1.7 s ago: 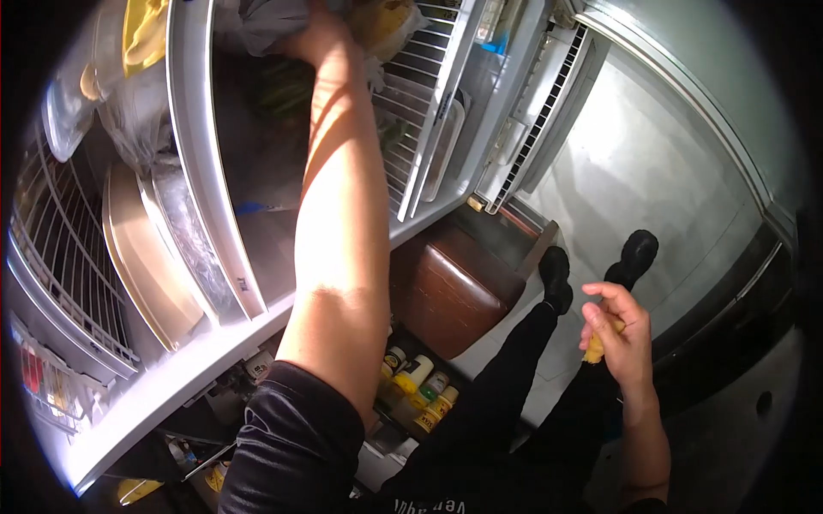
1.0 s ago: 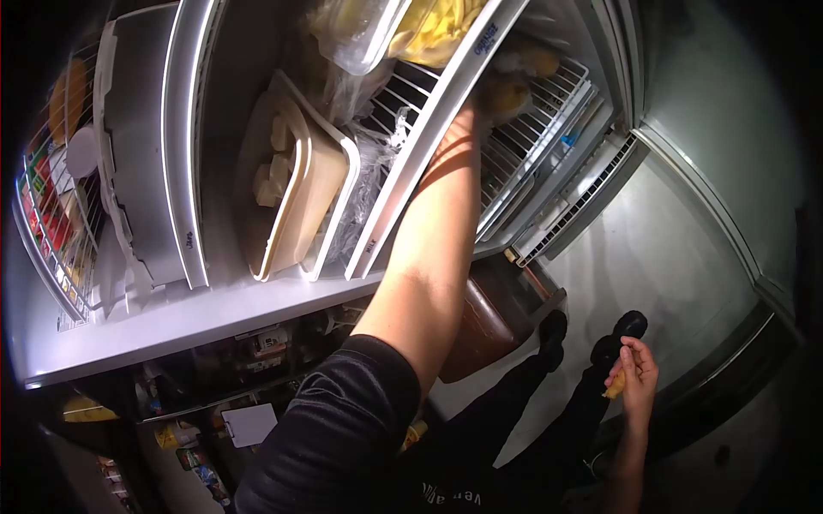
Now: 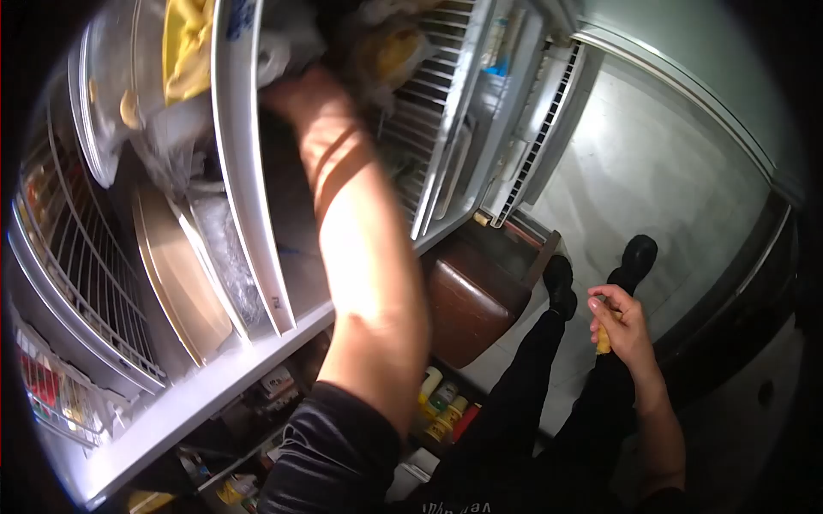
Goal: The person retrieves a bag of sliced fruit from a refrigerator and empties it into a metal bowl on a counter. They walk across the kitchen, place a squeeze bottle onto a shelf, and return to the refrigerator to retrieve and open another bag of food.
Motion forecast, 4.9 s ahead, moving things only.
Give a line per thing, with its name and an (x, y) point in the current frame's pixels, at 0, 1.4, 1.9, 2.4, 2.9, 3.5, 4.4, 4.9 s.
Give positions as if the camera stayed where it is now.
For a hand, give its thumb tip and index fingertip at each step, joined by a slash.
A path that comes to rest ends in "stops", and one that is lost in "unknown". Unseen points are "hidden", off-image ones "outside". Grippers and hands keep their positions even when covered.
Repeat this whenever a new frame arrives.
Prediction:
yellow piece of peeled ginger: (603, 339) (570, 335) (582, 342) (610, 336) (617, 338) (553, 310) (514, 253) outside
clear plastic bag of ginger pieces: hidden hidden hidden hidden hidden hidden (412, 237) outside
grey-white plastic bag: (285, 49) hidden (267, 49) (279, 45) (280, 107) (277, 39) hidden hidden
left hand: (291, 35)/(269, 51) (334, 221)/(346, 199) (301, 78)/(302, 71) (274, 80)/(274, 74) (265, 92)/(268, 84) (243, 79)/(246, 74) (367, 279)/(371, 251) (439, 510)/outside
right hand: (592, 303)/(590, 295) (556, 302)/(555, 296) (569, 309)/(569, 302) (598, 306)/(597, 299) (604, 310)/(604, 303) (527, 291)/(526, 258) (490, 196)/(486, 158) outside/(496, 488)

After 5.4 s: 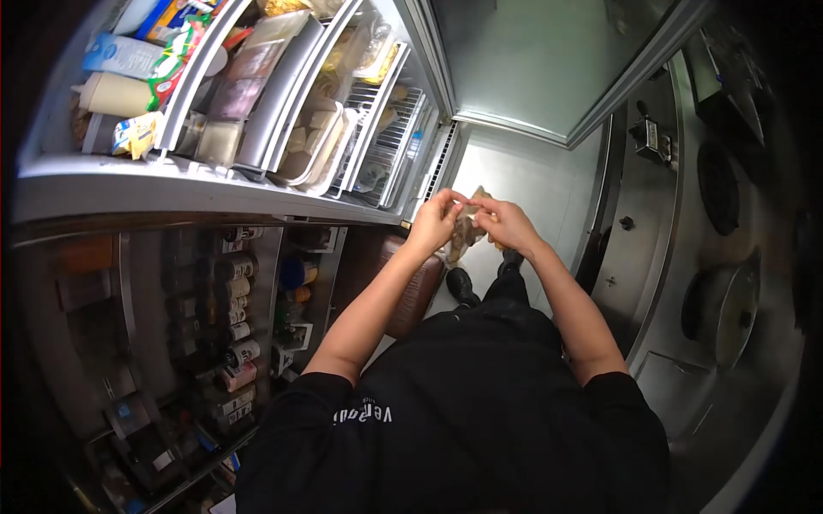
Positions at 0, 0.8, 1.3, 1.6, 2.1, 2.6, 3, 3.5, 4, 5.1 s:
yellow piece of peeled ginger: (499, 244) (611, 241) (694, 241) hidden hidden hidden (603, 269) (589, 271) (609, 276) (608, 253)
clear plastic bag of ginger pieces: (467, 229) (518, 255) (598, 296) (602, 279) (582, 280) (577, 278) (561, 259) (564, 261) (581, 259) (596, 290)
left hand: (462, 207)/(461, 200) (516, 240)/(511, 241) (610, 289)/(605, 283) (609, 256)/(602, 252) (605, 251)/(582, 230) (611, 258)/(600, 226) (577, 231)/(570, 228) (565, 210)/(562, 206) (543, 205)/(537, 213) (600, 268)/(622, 234)
right hand: (477, 220)/(470, 208) (527, 227)/(519, 224) (719, 200)/(705, 200) (676, 296)/(666, 243) (589, 255)/(587, 246) (600, 260)/(598, 257) (588, 237)/(582, 229) (577, 240)/(577, 238) (599, 246)/(596, 242) (622, 241)/(611, 234)

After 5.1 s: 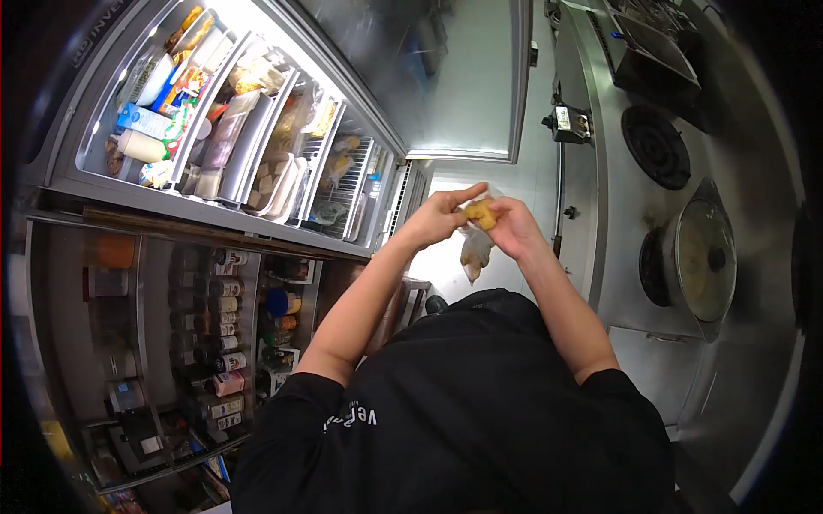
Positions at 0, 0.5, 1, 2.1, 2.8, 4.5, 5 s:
yellow piece of peeled ginger: (481, 213) (433, 218) hidden hidden hidden hidden hidden
clear plastic bag of ginger pieces: (476, 247) (434, 247) (418, 225) (498, 232) (472, 171) (401, 192) (340, 184)
left hand: (465, 222)/(484, 191) (416, 212)/(424, 174) (462, 238)/(454, 175) (502, 192)/(503, 179) (477, 163)/(479, 167) (403, 195)/(394, 202) (331, 184)/(337, 179)
right hand: (490, 199)/(479, 197) (436, 228)/(439, 175) (302, 199)/(315, 197) (437, 193)/(409, 135) (495, 201)/(495, 216) (409, 200)/(403, 188) (381, 184)/(376, 179)

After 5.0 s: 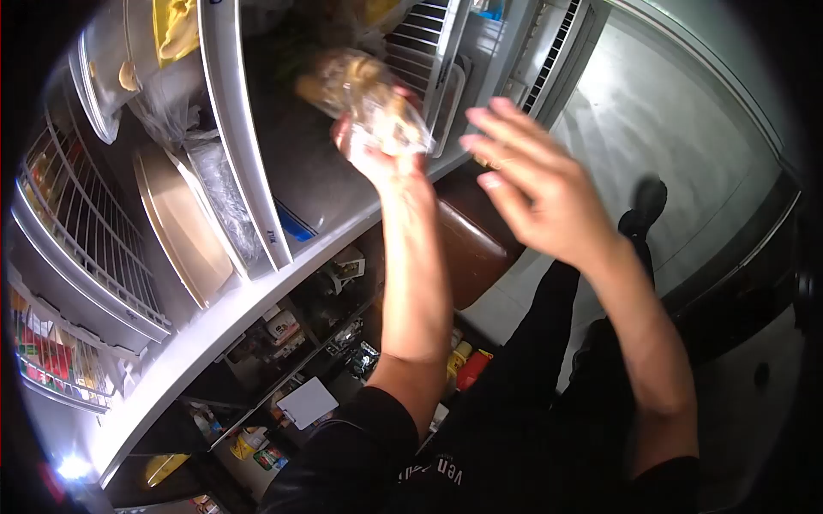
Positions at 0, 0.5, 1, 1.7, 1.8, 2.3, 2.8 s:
left hand: (335, 115)/(357, 85) (270, 90)/(256, 88) (384, 338)/(328, 298) outside (373, 510)/(389, 499) (321, 404)/(332, 391) unknown

